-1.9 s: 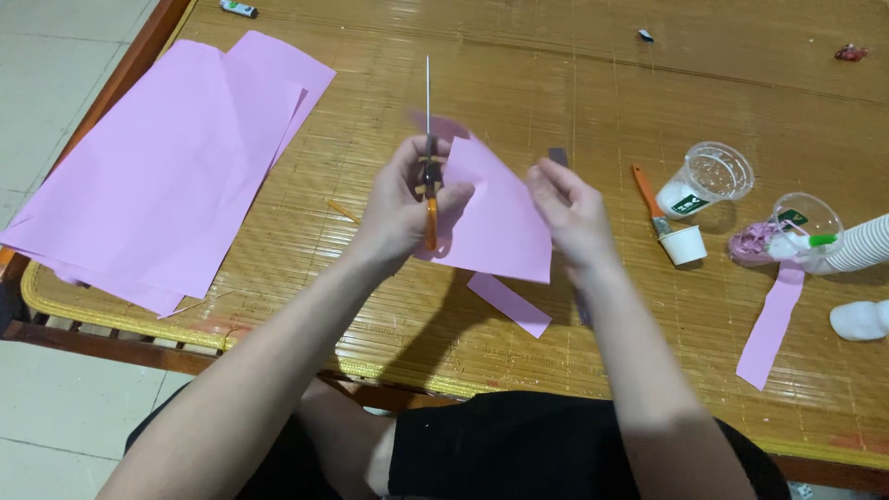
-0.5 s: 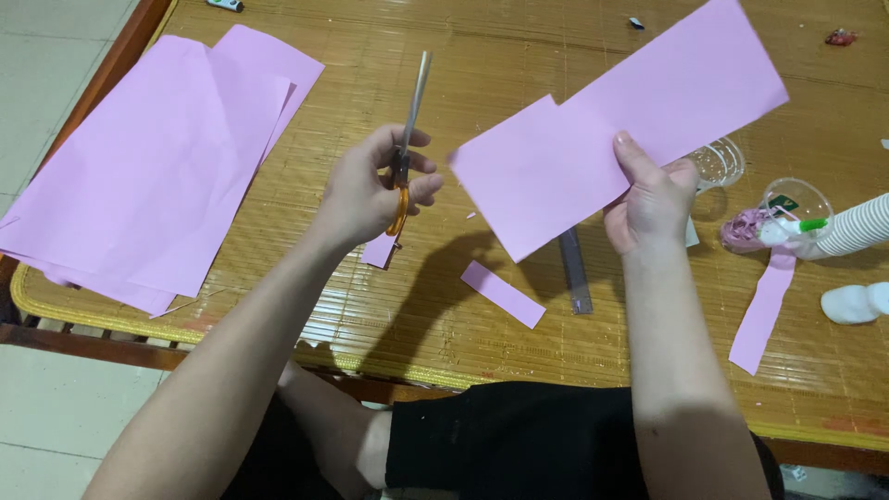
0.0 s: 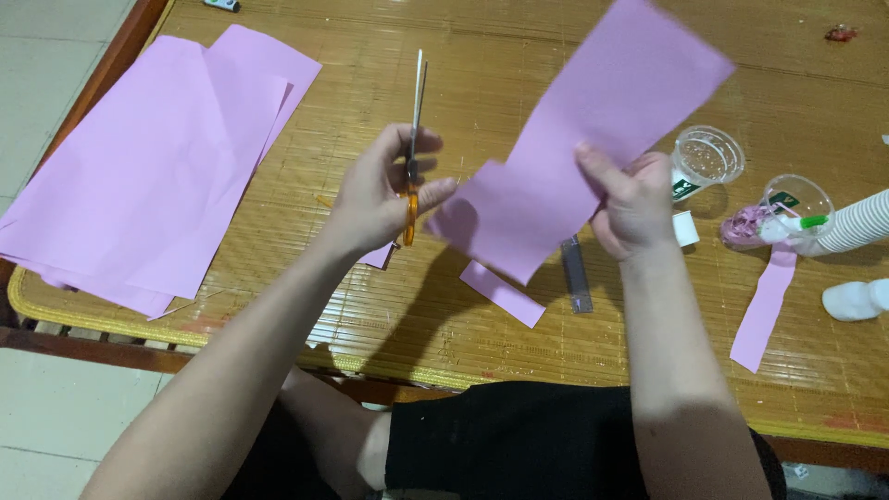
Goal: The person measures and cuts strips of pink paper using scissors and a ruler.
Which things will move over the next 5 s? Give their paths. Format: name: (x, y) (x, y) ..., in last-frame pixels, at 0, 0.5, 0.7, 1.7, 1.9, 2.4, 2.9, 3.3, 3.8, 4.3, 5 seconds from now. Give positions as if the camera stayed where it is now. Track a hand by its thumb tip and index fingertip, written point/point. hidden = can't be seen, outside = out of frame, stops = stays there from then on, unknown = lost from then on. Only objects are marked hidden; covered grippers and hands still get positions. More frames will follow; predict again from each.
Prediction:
orange-handled scissors: (413, 164) (431, 174) (426, 168) (425, 151) (398, 143) (404, 162) (413, 161) stops
notched pink paper sheet: (576, 146) (528, 172) (519, 186) (527, 155) (502, 151) (513, 203) (554, 206) (560, 233) (508, 228) (469, 211) (481, 197)
translucent purple ruler: (571, 247) (571, 247) (571, 247) (571, 247) (571, 247) (571, 247) (571, 247) (615, 192) (619, 80) (368, 158) (465, 173)
left hand: (452, 188)/(433, 142) (466, 211)/(454, 168) (462, 201)/(444, 157) (430, 182)/(416, 158) (409, 172)/(396, 143) (407, 196)/(385, 157) (530, 188)/(548, 187) (545, 199)/(550, 194) (487, 134)/(476, 113) (397, 203)/(390, 164) (467, 251)/(463, 214)
right hand: (583, 152)/(589, 127) (532, 178)/(529, 173) (511, 193)/(521, 181) (462, 239)/(477, 202) (476, 219)/(476, 203) (499, 243)/(502, 230) (508, 238)/(494, 233) (508, 230)/(503, 225) (527, 235)/(505, 226) (511, 271)/(519, 253) (492, 280)/(494, 220)

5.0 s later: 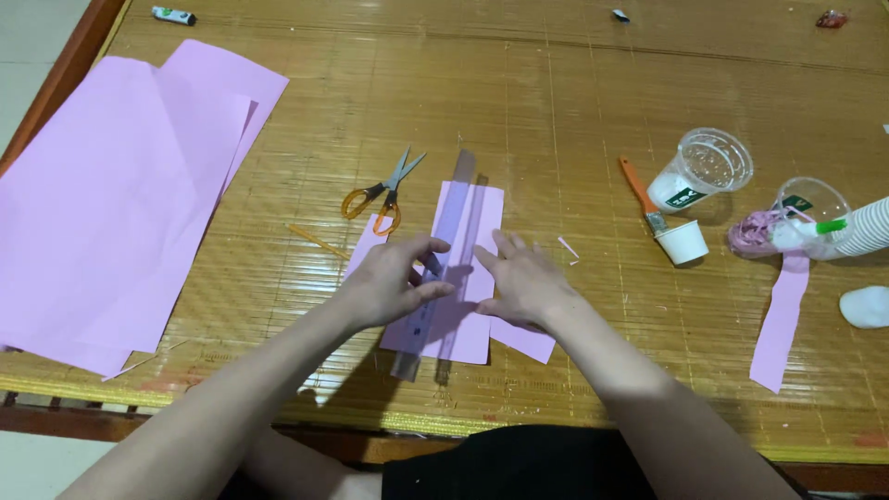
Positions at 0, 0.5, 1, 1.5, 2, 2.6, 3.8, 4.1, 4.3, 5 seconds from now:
notched pink paper sheet: (458, 271) (459, 298) stops
translucent purple ruler: (435, 261) (452, 270) (456, 268) (485, 151) (429, 187) (453, 252) (447, 262) (444, 283) (441, 296) (476, 245)
left hand: (449, 291)/(443, 248) (456, 309)/(457, 258) (430, 283)/(434, 258) (420, 204)/(402, 160) (436, 214)/(425, 194) (454, 252)/(444, 225) (445, 314)/(452, 231) (437, 335)/(445, 252) (433, 335)/(451, 275) (456, 260)/(456, 253)
right hand: (479, 314)/(477, 247) (475, 314)/(476, 247) (498, 247)/(487, 202) (505, 221)/(502, 213) (462, 292)/(465, 252) (476, 292)/(483, 242) (475, 314)/(482, 240) (477, 325)/(480, 249) stops

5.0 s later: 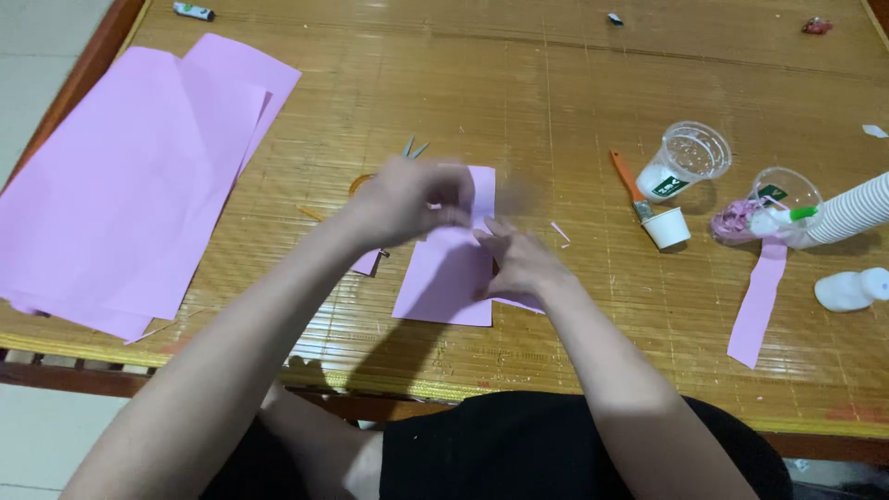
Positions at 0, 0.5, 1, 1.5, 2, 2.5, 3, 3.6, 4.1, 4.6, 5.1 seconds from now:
notched pink paper sheet: (453, 247) (453, 247) (453, 247) (453, 247) (483, 197) (494, 215) (489, 172) (472, 144) (485, 167) (476, 151) hidden
translucent purple ruler: (479, 206) (497, 273) (510, 256) (459, 267) (502, 247) (480, 192) (495, 207) (506, 247) (511, 236) (533, 236) (552, 229)
left hand: (460, 228)/(461, 222) (495, 300)/(523, 219) (499, 281)/(519, 248) (499, 298)/(516, 260) (491, 277)/(529, 274) (497, 222)/(503, 202) (466, 180)/(449, 141) (513, 245)/(488, 178) (458, 167)/(408, 110) (462, 178)/(466, 165) (463, 183)/(468, 174)
right hand: (480, 304)/(477, 231) (460, 275)/(456, 253) (468, 271)/(456, 246) (480, 263)/(478, 247) (500, 240)/(505, 225) (500, 214)/(505, 200) (508, 188)/(502, 160) (492, 194)/(488, 167) (497, 209)/(503, 144) (513, 213)/(501, 188) (542, 249)/(533, 225)

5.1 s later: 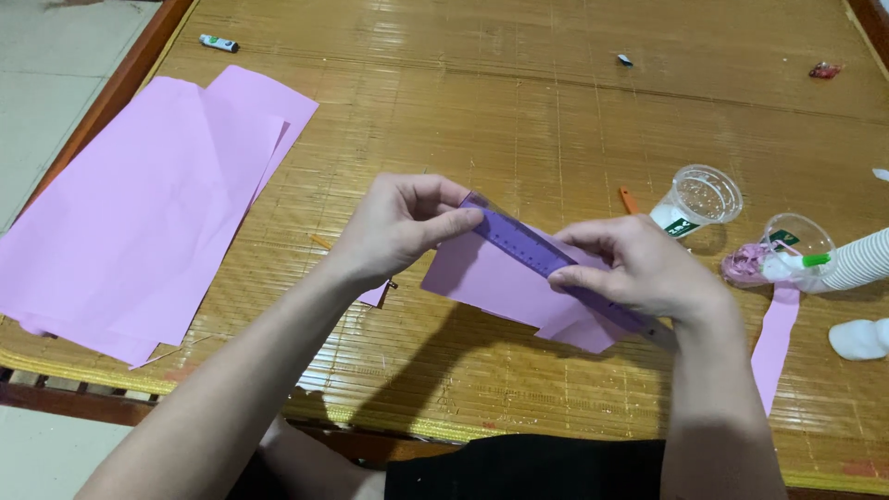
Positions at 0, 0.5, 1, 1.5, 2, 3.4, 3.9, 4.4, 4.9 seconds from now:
notched pink paper sheet: (528, 278) (550, 247) (522, 234) (502, 237) (488, 259) (463, 261) (471, 259) (484, 255) (476, 256)
translucent purple ruler: (563, 267) (571, 229) (544, 215) (531, 217) (529, 217) (503, 217) (512, 213) (521, 211) (519, 214)
left hand: (474, 219)/(479, 209) (418, 180)/(422, 165) (355, 186)/(359, 168) (339, 193)/(340, 164) (328, 198)/(328, 171) (310, 196)/(310, 168) (318, 196)/(316, 172) (323, 198)/(328, 171) (324, 196)/(324, 169)
right hand: (552, 286)/(542, 260) (671, 287)/(673, 247) (668, 255)/(683, 198) (649, 268)/(664, 216) (651, 255)/(664, 252) (644, 257)/(641, 235) (645, 241)/(647, 214) (660, 231)/(659, 210) (660, 236)/(652, 215)

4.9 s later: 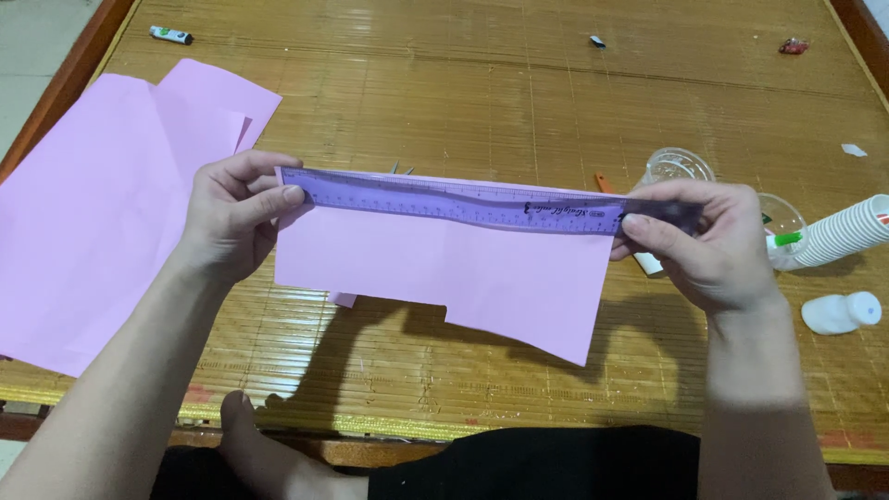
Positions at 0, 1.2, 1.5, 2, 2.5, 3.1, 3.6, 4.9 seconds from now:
notched pink paper sheet: (450, 250) (466, 247) (469, 246) (470, 241) (465, 239) (456, 236) (445, 234) (447, 232)
left hand: (291, 194)/(290, 165) (313, 206)/(313, 175) (312, 204)/(318, 177) (311, 196)/(318, 174) (310, 189)/(317, 167) (311, 180)/(317, 156) (308, 177)/(313, 154) (307, 178)/(309, 152)
right hand: (631, 224)/(623, 204) (645, 212)/(638, 196) (643, 209)/(637, 201) (640, 206)/(637, 199) (633, 210)/(631, 195) (615, 215)/(616, 200) (603, 217)/(598, 198) (604, 208)/(598, 191)

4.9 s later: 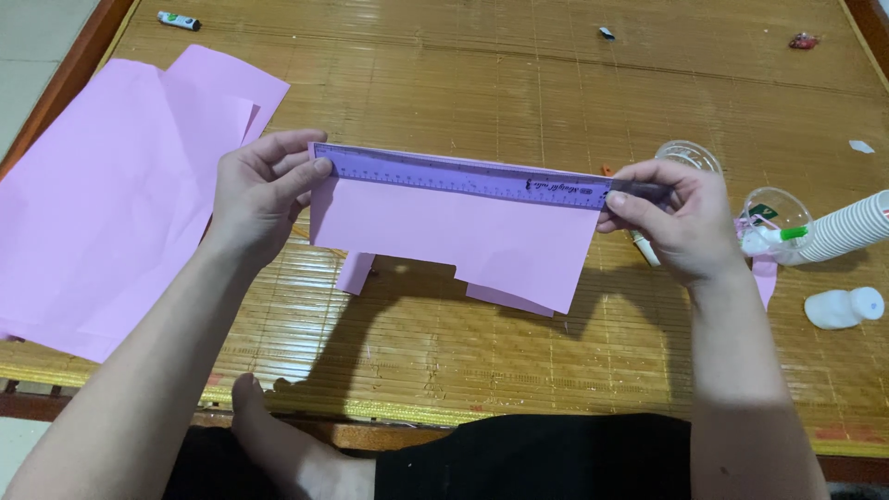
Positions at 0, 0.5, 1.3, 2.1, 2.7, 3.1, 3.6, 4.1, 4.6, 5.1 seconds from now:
notched pink paper sheet: (458, 219) (449, 252) (454, 265) (477, 248) (457, 235) (460, 250) stops
translucent purple ruler: (493, 182) (483, 217) (475, 232) (482, 237) (471, 241) (450, 253) (449, 262) (457, 266) (456, 264) (450, 269)
left hand: (321, 163)/(323, 138) (343, 182)/(348, 159) (372, 192)/(376, 171) (481, 245)/(462, 217) (477, 263)/(460, 231) (456, 257)/(453, 239) (445, 324)/(455, 248) (445, 339)/(463, 249) (442, 325)/(465, 245) (468, 277)/(464, 261)
right hand: (617, 198)/(611, 181) (564, 243)/(569, 205) (494, 251)/(496, 233) (493, 215)/(488, 224) (484, 247)/(510, 174) (477, 264)/(489, 229) (484, 283)/(490, 243) (483, 279)/(494, 235) (473, 226)/(501, 176) (470, 223)/(495, 179)

